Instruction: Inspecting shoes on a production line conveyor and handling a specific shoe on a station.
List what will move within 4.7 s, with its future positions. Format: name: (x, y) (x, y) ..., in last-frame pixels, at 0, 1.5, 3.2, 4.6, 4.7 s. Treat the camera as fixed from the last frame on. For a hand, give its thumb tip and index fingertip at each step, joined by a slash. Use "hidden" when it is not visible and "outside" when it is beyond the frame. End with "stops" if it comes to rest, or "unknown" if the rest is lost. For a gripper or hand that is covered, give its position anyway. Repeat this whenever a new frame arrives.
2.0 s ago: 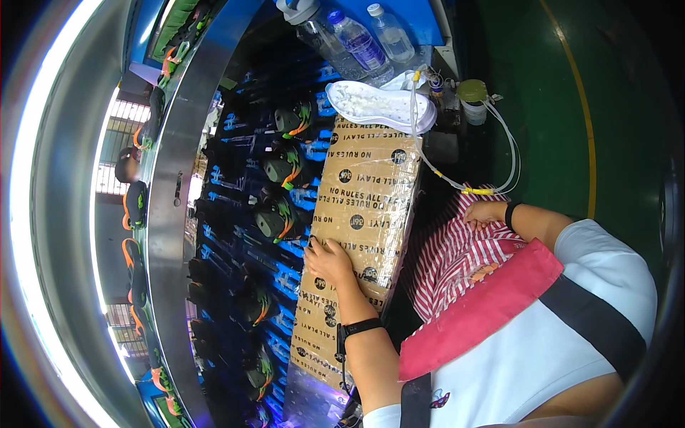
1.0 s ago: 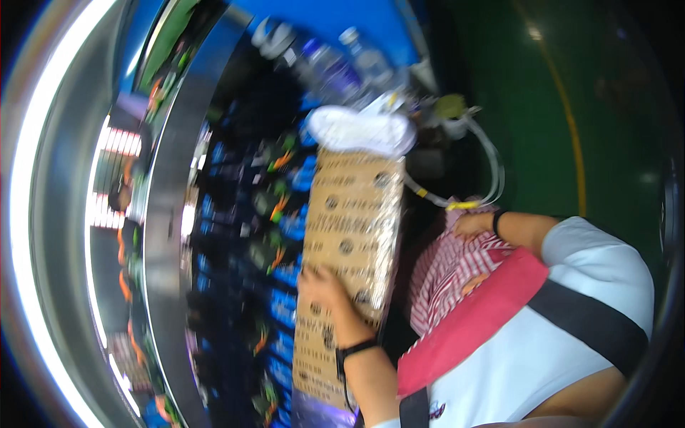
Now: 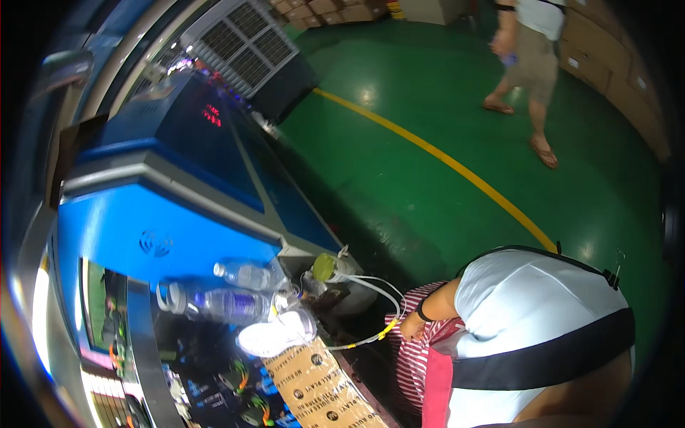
right hand: (401, 337)/(406, 336) (413, 325)/(416, 330) stops

